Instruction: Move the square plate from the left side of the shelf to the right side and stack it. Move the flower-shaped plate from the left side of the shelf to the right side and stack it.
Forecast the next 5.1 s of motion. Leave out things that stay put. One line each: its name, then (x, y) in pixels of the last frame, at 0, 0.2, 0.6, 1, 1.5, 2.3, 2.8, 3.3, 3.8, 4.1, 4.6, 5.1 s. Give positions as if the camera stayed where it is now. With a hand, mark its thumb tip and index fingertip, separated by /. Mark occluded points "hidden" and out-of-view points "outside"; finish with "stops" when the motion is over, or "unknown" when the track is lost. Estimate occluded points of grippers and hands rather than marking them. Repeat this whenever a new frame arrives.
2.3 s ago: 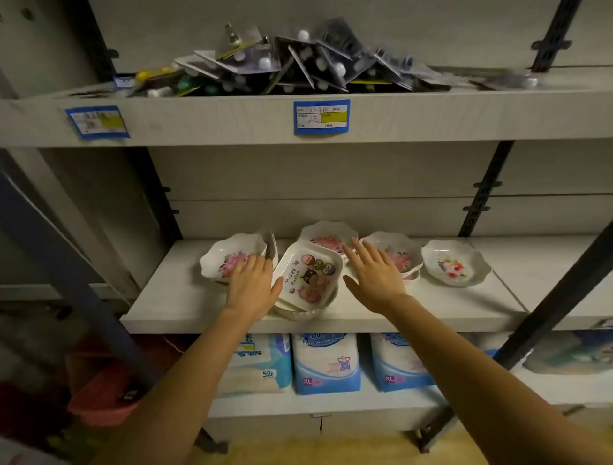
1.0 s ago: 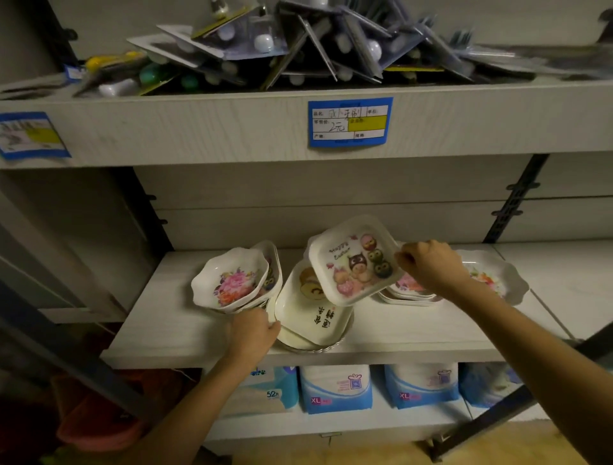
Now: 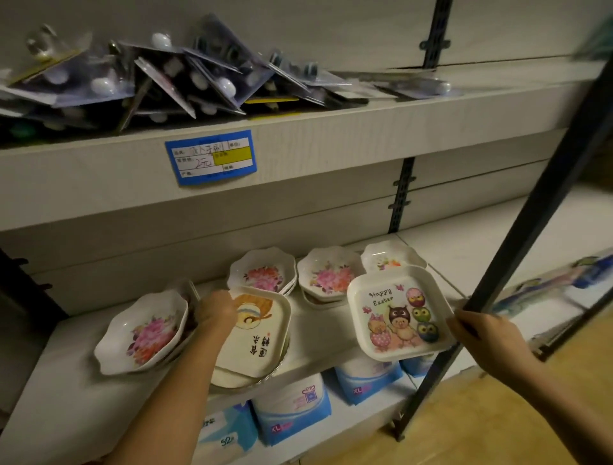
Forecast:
square Easter owl plate: (399, 313) (413, 316) (445, 320) (534, 341) outside outside (573, 217) (533, 220) (478, 236) (472, 236) stops
square plate with orange drawing and Chinese characters: (251, 331) (252, 328) (253, 285) (376, 306) (567, 313) (588, 238) (520, 227) (492, 232) (500, 231) hidden hidden hidden
left hand: (227, 306)/(222, 307) (228, 297)/(225, 297) (234, 249)/(220, 274) (335, 269)/(332, 287) (512, 280)/(515, 292) (542, 226)/(553, 231) (486, 226)/(496, 224) (459, 232)/(471, 238) (492, 241)/(496, 246) (508, 241)/(511, 245) (550, 262)/(552, 265) (530, 343)/(521, 356)
right hand: (445, 323)/(447, 336) (459, 330)/(458, 339) (492, 340)/(492, 354) (602, 371)/(607, 390) outside outside (610, 215)/outside (570, 215)/(587, 221) (517, 223)/(515, 231) (529, 219)/(521, 223) (586, 237)/(558, 234) (571, 298)/(543, 292)

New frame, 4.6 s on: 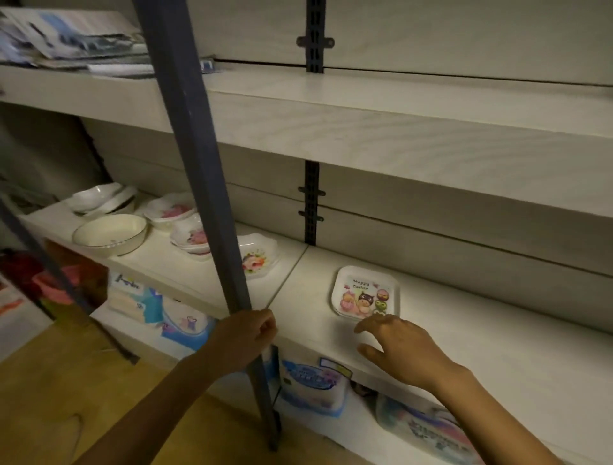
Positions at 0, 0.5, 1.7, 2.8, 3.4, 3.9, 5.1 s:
flower-shaped plate with multicolored bouquet: (253, 257) (253, 257) (229, 249) (148, 228) (86, 292) (91, 453) (506, 348)
flower-shaped plate with pink peonies: (193, 235) (193, 235) (193, 235) (193, 224) (188, 269) (203, 325) (360, 311)
left hand: (280, 323)/(275, 327) (128, 329)/(124, 334) (154, 224)/(145, 238) (166, 213)/(152, 217) (151, 237)/(154, 251) (161, 302)/(154, 312) (323, 296)/(322, 312)
right hand: (354, 338)/(349, 318) (197, 337)/(203, 321) (239, 266)/(254, 277) (198, 274)/(213, 281) (153, 383)/(174, 379) outside (530, 389)/(527, 406)

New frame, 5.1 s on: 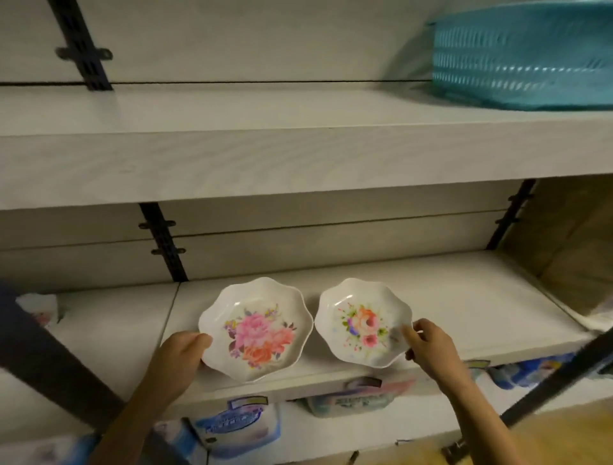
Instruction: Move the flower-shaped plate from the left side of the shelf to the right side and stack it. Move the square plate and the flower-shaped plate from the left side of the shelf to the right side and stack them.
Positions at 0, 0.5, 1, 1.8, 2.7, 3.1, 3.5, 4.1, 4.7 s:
flower-shaped plate with multicolored bouquet: (363, 322) (406, 267) (475, 259) (475, 259) hidden hidden hidden hidden hidden
flower-shaped plate with pink peonies: (256, 329) (279, 313) (325, 293) (334, 296) stops
flower-shaped plate with pink peonies: (36, 311) (36, 311) (36, 311) (36, 311) (36, 311) (36, 311) (36, 311) (22, 331) (30, 335)
square pink cartoon dog plate: hidden hidden hidden hidden hidden hidden (18, 366) (18, 366) (9, 341)
left hand: (209, 336)/(214, 354) (248, 329)/(247, 348) (295, 309)/(303, 319) (304, 304)/(300, 317) outside outside outside outside outside
right hand: (400, 325)/(404, 339) (374, 295)/(377, 304) (395, 292)/(393, 299) (385, 303)/(381, 311) (142, 460)/(134, 455) outside outside (32, 333)/(51, 341) (33, 352)/(27, 379)

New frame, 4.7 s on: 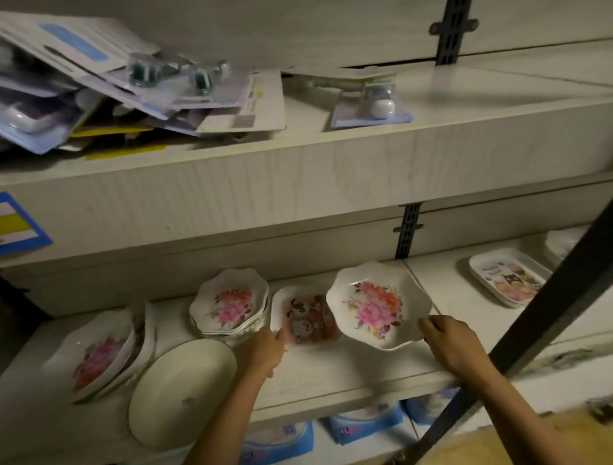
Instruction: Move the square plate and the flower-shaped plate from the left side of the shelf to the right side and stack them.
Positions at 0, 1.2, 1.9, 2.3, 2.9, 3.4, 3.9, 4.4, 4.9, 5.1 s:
flower-shaped plate with pink peonies: (379, 306) (444, 393) outside outside outside (612, 246) (588, 249) stops
square pink cartoon dog plate: (306, 317) (317, 321) (505, 429) outside (593, 312) (560, 284) (551, 285) (517, 274) (509, 273) (509, 273)
left hand: (280, 326)/(272, 345) (273, 329)/(270, 357) (479, 461)/outside outside (599, 324)/outside (566, 302)/(595, 316) (561, 306)/(587, 322) (519, 281)/(526, 298) (515, 278)/(505, 295) (545, 294)/(565, 309)
right hand: (419, 317)/(420, 342) (508, 426)/(509, 462) outside outside outside outside outside outside outside outside

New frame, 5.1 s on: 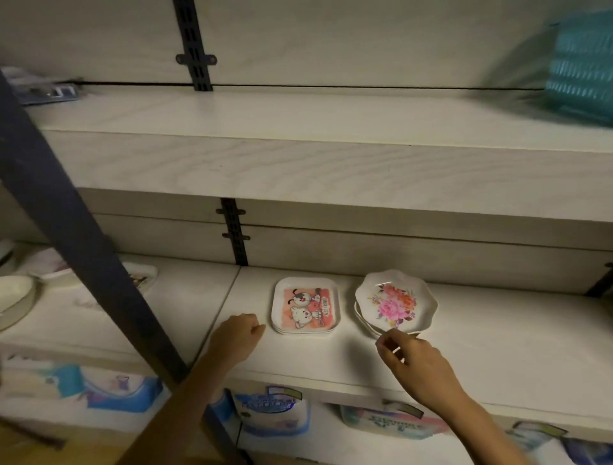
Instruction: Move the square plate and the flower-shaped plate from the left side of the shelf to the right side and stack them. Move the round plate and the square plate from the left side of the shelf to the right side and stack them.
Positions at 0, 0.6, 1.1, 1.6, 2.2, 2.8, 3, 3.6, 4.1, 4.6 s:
square cartoon giraffe plate: (135, 279) (135, 279) (135, 279) (135, 279) (134, 292) (102, 296) (85, 306) (49, 324) (29, 348) outside
round cream plate with dark rim: (13, 299) (13, 299) (13, 299) (13, 299) (13, 299) (6, 313) (11, 314) (1, 310) (14, 294) (84, 362)
left hand: (263, 321)/(255, 337) (117, 403)/(110, 424) outside outside outside outside outside outside outside outside
right hand: (378, 342)/(375, 347) (223, 389)/(219, 385) (48, 417)/(59, 410) (78, 327)/(91, 335) (125, 300)/(144, 299) (95, 313)/(107, 315) (81, 322)/(89, 325) (51, 346)/(65, 348) (43, 377)/(57, 380) outside

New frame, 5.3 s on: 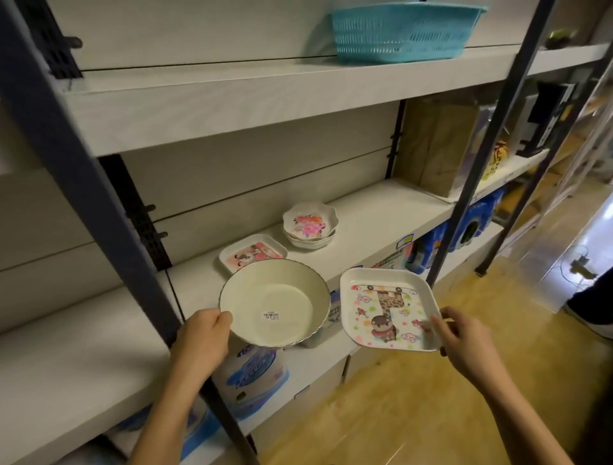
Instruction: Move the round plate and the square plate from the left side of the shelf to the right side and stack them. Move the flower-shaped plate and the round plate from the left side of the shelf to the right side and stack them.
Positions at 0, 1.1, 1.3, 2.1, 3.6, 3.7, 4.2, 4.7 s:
square cartoon giraffe plate: (390, 309) (264, 241) (256, 249) (255, 255) stops
round cream plate with dark rim: (275, 303) (246, 251) (247, 253) (358, 195) (385, 184) (385, 184) hidden hidden
left hand: (225, 311)/(225, 336) (263, 318)/(239, 315) (247, 289)/(230, 297) (319, 222)/(331, 230) (315, 268)/(320, 281) (306, 286)/(312, 297) outside outside
right hand: (427, 314)/(426, 320) (287, 225)/(289, 231) (281, 238)/(282, 241) (392, 195)/(386, 200) (358, 223)/(354, 231) (349, 235)/(342, 242) (271, 339)/(259, 345) (73, 442)/(53, 439)

